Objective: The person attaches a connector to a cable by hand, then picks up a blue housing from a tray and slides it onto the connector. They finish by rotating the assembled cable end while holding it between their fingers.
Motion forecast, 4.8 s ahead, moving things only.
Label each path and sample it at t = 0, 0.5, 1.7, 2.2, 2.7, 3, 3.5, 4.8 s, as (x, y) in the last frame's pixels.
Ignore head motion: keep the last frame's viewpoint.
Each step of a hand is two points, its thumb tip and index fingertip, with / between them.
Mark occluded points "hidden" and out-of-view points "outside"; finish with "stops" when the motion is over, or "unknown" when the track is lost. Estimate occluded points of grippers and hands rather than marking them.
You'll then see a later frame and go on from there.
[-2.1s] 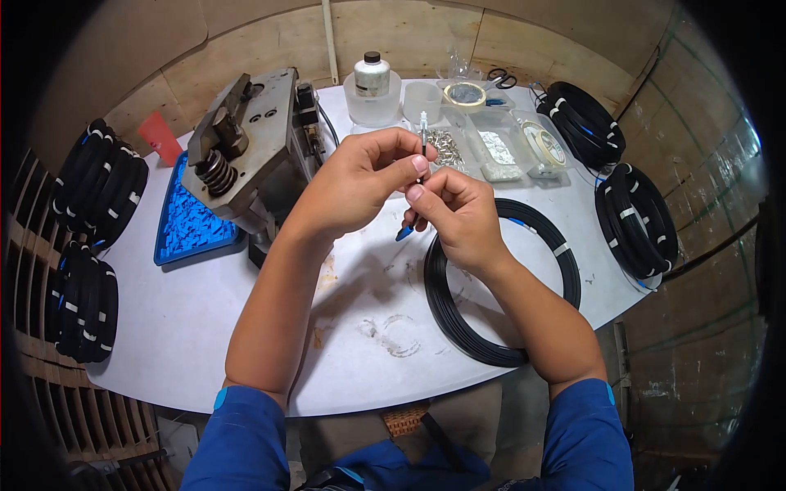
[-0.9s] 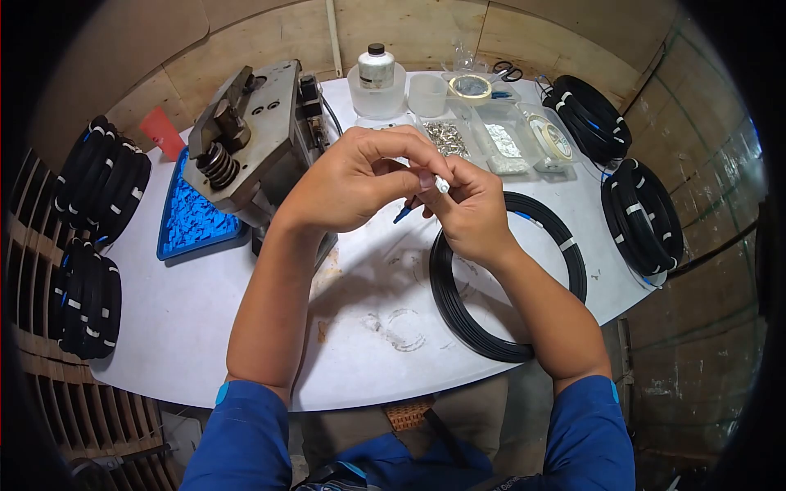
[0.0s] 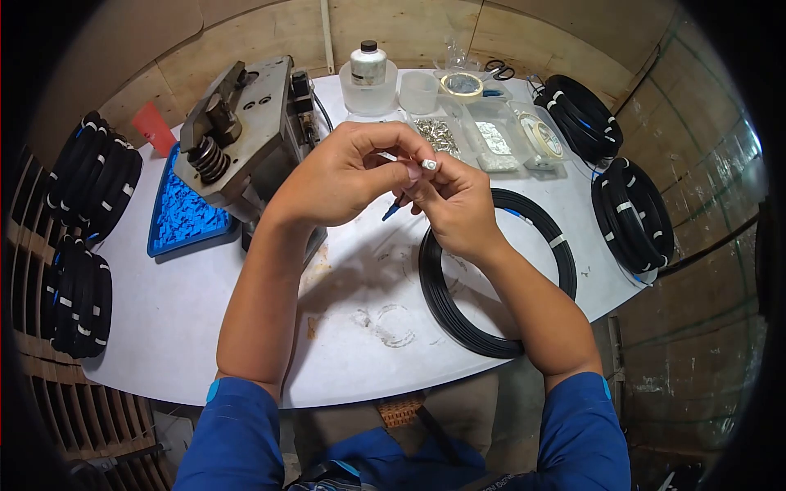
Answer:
black cable with connector ends: (404, 198) (403, 198) (412, 170) (414, 168) (418, 168) (412, 168) stops
left hand: (414, 175)/(426, 174) (416, 175)/(425, 173) (414, 147)/(414, 161) (416, 152)/(415, 157) (426, 151)/(424, 161) (424, 150)/(416, 158) (419, 148)/(419, 163) (417, 145)/(412, 159)

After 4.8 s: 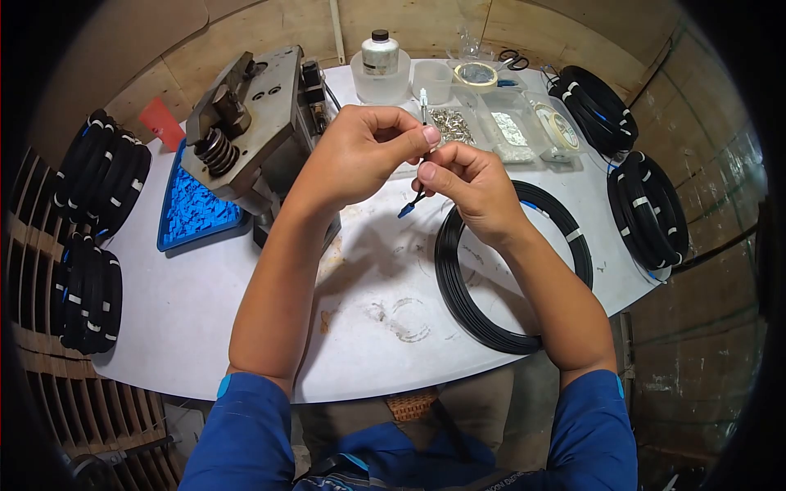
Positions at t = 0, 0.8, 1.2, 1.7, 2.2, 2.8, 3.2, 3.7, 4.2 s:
left hand: (435, 135)/(429, 149) (438, 135)/(434, 147) (436, 134)/(436, 144) (436, 138)/(434, 146) (439, 141)/(432, 146) (436, 136)/(432, 151) (438, 139)/(431, 156) (440, 136)/(423, 158) (159, 11)/outside
right hand: (424, 171)/(418, 173) (423, 169)/(421, 175) (420, 167)/(417, 176) (421, 166)/(410, 173) (421, 167)/(404, 173) (417, 173)/(416, 181) (424, 165)/(416, 178) (427, 163)/(422, 177) (439, 155)/(427, 162)

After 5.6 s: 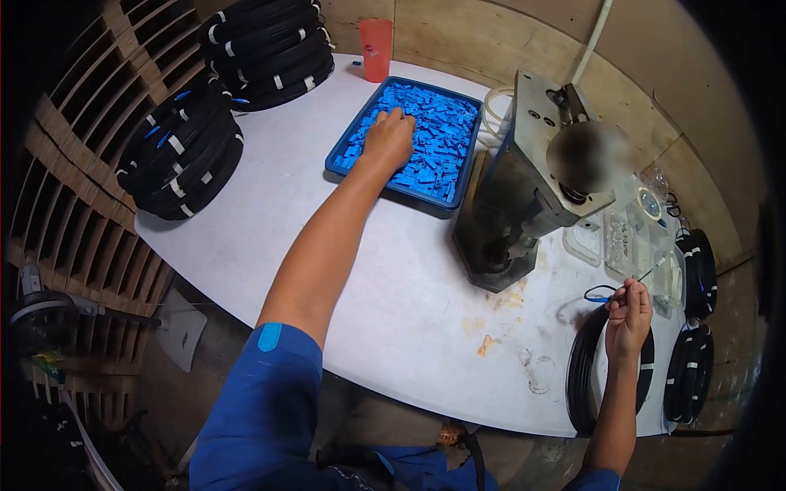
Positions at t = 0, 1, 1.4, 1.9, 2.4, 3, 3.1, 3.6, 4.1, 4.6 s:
black cable with connector ends: (631, 285) (630, 283) (633, 283) (650, 291) (667, 295) (658, 289) stops
blue connector housing: hidden hidden hidden hidden (686, 265) (662, 269) stops
left hand: (408, 133)/(408, 128) (414, 117)/(412, 112) (468, 26)/(468, 22) unknown
right hand: (636, 286)/(628, 283) (633, 284)/(624, 285) (636, 284)/(627, 283) (646, 294)/(634, 293) (663, 301)/(655, 295) (656, 292)/(647, 291) (654, 292)/(646, 291) (651, 294)/(642, 297) (656, 298)/(647, 308) (656, 295)/(645, 308)

